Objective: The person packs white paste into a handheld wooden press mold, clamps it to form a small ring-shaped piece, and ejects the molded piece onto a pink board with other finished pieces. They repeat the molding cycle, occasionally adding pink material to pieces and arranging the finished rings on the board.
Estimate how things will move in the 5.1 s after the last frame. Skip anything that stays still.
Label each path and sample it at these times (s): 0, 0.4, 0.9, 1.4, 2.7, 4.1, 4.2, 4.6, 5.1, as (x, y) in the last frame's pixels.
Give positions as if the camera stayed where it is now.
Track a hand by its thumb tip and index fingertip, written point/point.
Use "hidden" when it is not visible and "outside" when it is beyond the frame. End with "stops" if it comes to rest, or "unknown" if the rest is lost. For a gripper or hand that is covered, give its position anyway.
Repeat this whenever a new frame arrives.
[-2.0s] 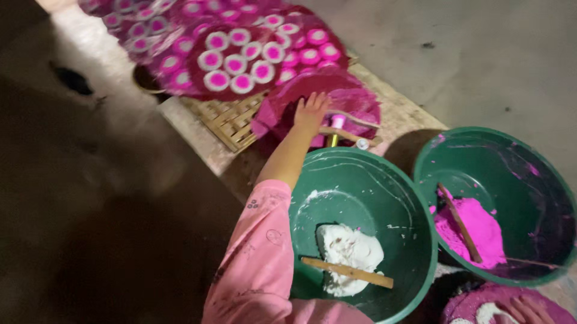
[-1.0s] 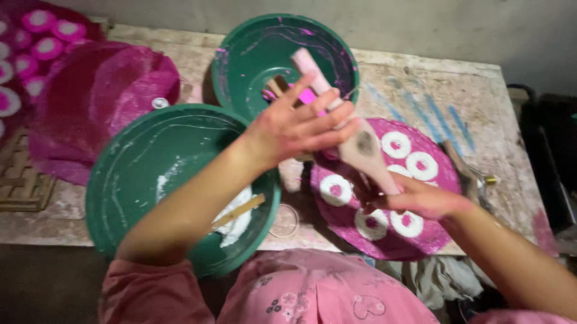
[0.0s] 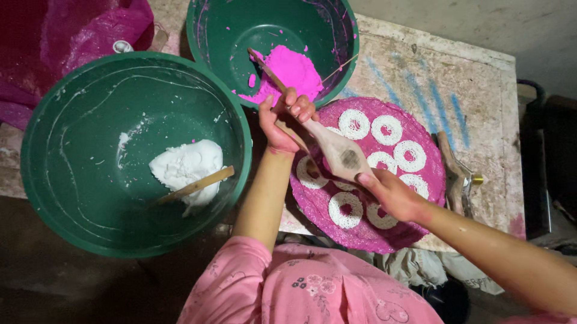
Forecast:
pink-stained wooden press with brass nozzle: (332, 155) (335, 158) (370, 163) (369, 183) (410, 201) (398, 158) (407, 169) (424, 177) (429, 162)
left hand: (268, 96)/(287, 105) (277, 96)/(294, 103) (319, 97)/(331, 106) (323, 114)/(333, 122) (368, 122)/(377, 139) (362, 81)/(374, 99) (372, 90)/(382, 107) (387, 102)/(395, 122) (391, 83)/(402, 100)
right hand: (364, 174)/(362, 190) (363, 178)/(353, 187) (393, 183)/(387, 200) (399, 206)/(382, 225) (432, 224)/(425, 246) (418, 176)/(407, 191) (432, 189)/(418, 209) (445, 196)/(438, 212) (449, 181)/(436, 197)

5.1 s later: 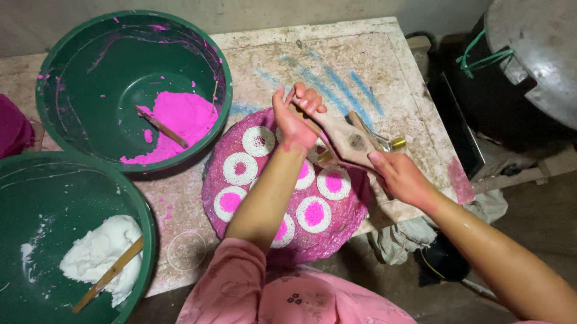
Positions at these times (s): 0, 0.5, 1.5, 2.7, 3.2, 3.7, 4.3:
pink-stained wooden press with brass nozzle: (348, 144) (337, 134) outside (122, 110) (138, 119) (121, 115) (134, 111)
pink-stained wooden spatula: (162, 127) (162, 127) (162, 127) hidden hidden (210, 124) (216, 101)
left hand: (281, 85)/(297, 98) (271, 81)/(288, 95) outside/(215, 314) (148, 128)/(142, 110) (162, 127)/(152, 123) (148, 126)/(137, 117) (136, 124)/(120, 91)
right hand: (371, 155)/(371, 172) (359, 145)/(366, 156) outside (194, 112)/(199, 112) (231, 150)/(234, 147) (218, 136)/(211, 129) (213, 99)/(211, 98)

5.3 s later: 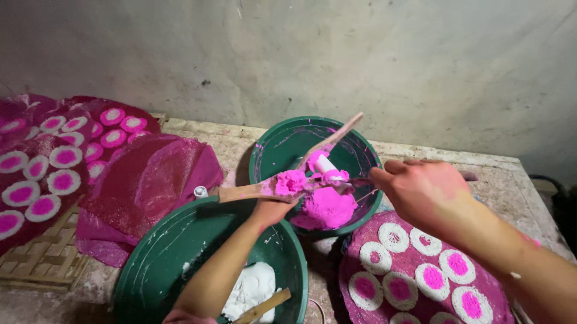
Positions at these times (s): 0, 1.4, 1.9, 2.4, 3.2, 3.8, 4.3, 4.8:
pink-stained wooden press with brass nozzle: (302, 173) (300, 185) (298, 174) (286, 166) (295, 153) (282, 155) (274, 158) (274, 154)
pink-stained wooden spatula: (365, 182) (339, 186) (341, 172) (340, 180) (332, 192) (363, 172) (347, 171) (349, 167)
left hand: (305, 195)/(304, 176) (308, 196)/(314, 171) (297, 186)/(295, 158) (293, 178)/(291, 168) (296, 157)/(291, 134) (282, 165)/(285, 144) (279, 178)/(283, 148) (277, 177)/(282, 168)
right hand: (389, 190)/(377, 181) (353, 196)/(334, 182) (364, 179)/(358, 173) (357, 193)/(346, 181) (336, 203)/(327, 189) (372, 182)/(358, 170) (357, 179)/(346, 168) (358, 176)/(349, 164)

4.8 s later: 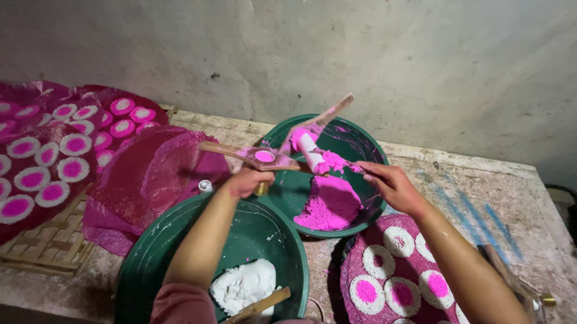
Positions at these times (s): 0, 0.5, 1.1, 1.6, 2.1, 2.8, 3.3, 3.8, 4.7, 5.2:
pink-stained wooden press with brass nozzle: (281, 151) (282, 156) (346, 203) (343, 311) (418, 278) outside outside outside outside outside
pink-stained wooden spatula: (357, 167) (352, 164) (353, 183) (353, 201) stops
round pink board: (415, 277) (415, 277) (415, 277) (415, 277) (415, 277) (396, 281) (406, 281) (415, 285) (420, 271) (434, 273)
pink mesh sheet with molded rings: (413, 277) (413, 277) (413, 277) (413, 277) (413, 277) (394, 275) (407, 276) (417, 282) (424, 268) (436, 271)
left hand: (283, 175)/(288, 166) (281, 180)/(288, 175) (325, 244)/(348, 228) (332, 306)/(333, 286) (381, 289)/(375, 241) (316, 259)/(309, 239) (335, 279)/(329, 247) (344, 247)/(344, 235) (358, 271)/(356, 239) (400, 254)/(439, 244)
right hand: (366, 177)/(357, 164) (362, 175)/(355, 161) (399, 180)/(383, 141) outside outside/(405, 310) outside outside outside outside outside

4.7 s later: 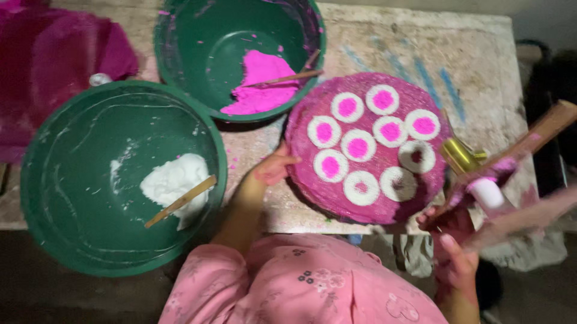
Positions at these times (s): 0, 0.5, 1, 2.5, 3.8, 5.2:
pink-stained wooden press with brass nozzle: (487, 191) (378, 213) (415, 187) (432, 183) (434, 156) (492, 143)
left hand: (306, 157)/(307, 126) (327, 130)/(374, 116) (356, 125)/(385, 110) (379, 118)/(395, 112) (391, 89)/(402, 94) (290, 136)/(285, 121)
right hand: (442, 238)/(446, 203) (434, 240)/(385, 246) (458, 211)/(417, 226) (481, 208)/(443, 225) (467, 173)/(453, 204) (442, 153)/(445, 145)

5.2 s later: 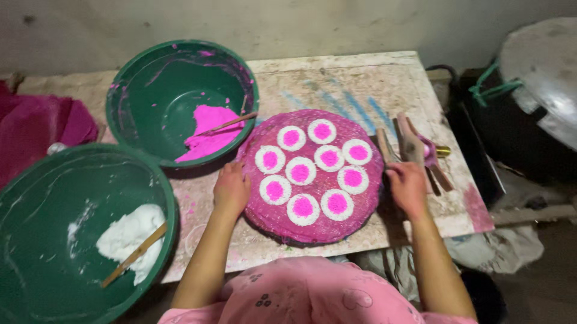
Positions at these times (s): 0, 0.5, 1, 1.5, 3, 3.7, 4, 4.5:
darker wooden press with brass nozzle: (389, 155) (389, 155) (389, 155) (389, 155) (389, 155) (394, 179) (418, 179) (389, 171)
round pink board: (311, 176) (311, 176) (311, 176) (311, 176) (300, 172) (303, 172) (306, 181) (309, 178)
pink mesh sheet with molded rings: (312, 173) (312, 170) (312, 172) (310, 175) (362, 89) stops
left hand: (250, 175)/(243, 162) (250, 166)/(246, 158) (248, 165)/(244, 159) (252, 161)/(248, 160) (303, 130)/(302, 118) (266, 221)/(257, 208) (256, 221)/(219, 212) (227, 244)/(221, 241)
right hand: (387, 169)/(388, 161) (372, 162)/(379, 160) (372, 153)/(377, 154) (370, 162)/(372, 161) (417, 128)/(423, 117) (394, 210)/(413, 190) (414, 221)/(420, 211) (395, 217)/(396, 205)

